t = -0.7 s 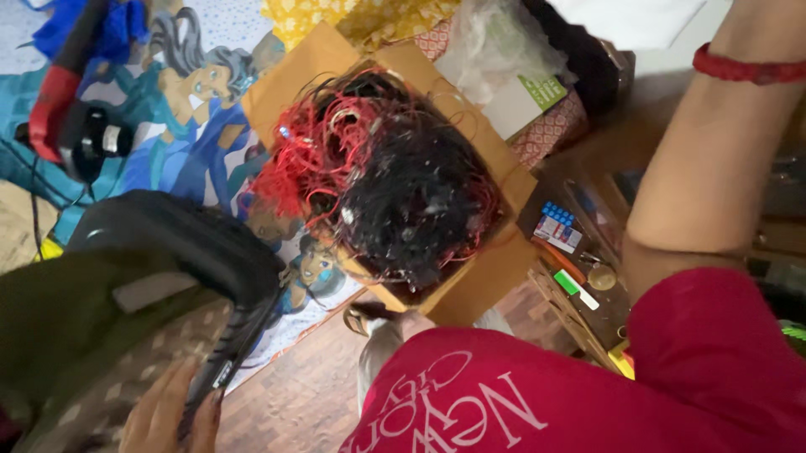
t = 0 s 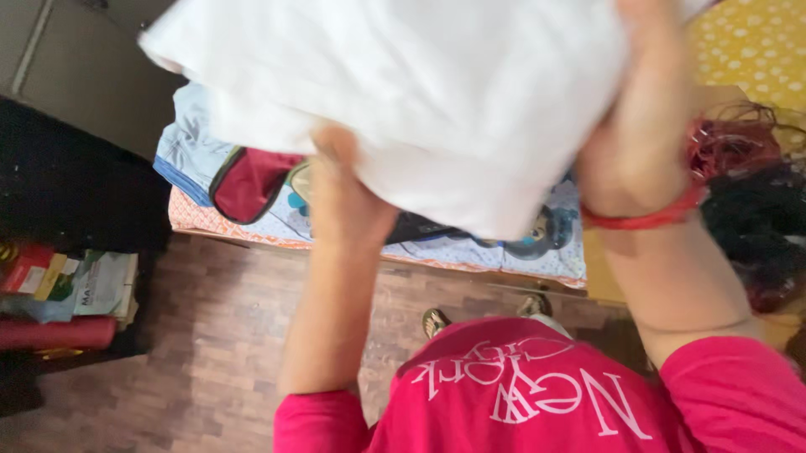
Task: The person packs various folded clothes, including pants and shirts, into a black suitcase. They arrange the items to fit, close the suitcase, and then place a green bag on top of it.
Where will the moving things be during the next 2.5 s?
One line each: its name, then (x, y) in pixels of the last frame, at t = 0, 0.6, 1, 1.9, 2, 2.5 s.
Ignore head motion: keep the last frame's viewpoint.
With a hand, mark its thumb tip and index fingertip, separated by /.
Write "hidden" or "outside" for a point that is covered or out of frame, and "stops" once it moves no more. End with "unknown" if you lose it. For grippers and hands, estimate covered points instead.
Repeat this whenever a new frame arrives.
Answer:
olive green bag with maroon lining: (256, 184) (440, 118) (518, 127) (441, 152) (437, 162) (407, 164)
folded white cloth with red and orange stripes: (422, 94) (151, 155) (368, 136) (449, 181) (443, 184) (449, 212)
left hand: (360, 117)/(375, 79) (114, 131)/(88, 102) (445, 111)/(439, 98) (524, 187)/(531, 162) (517, 200)/(524, 169) (506, 189)/(471, 198)
right hand: (609, 6)/outside (486, 147)/(481, 108) (486, 193)/(485, 163) (456, 284)/(483, 261) (459, 279)/(483, 256) (477, 228)/(494, 224)

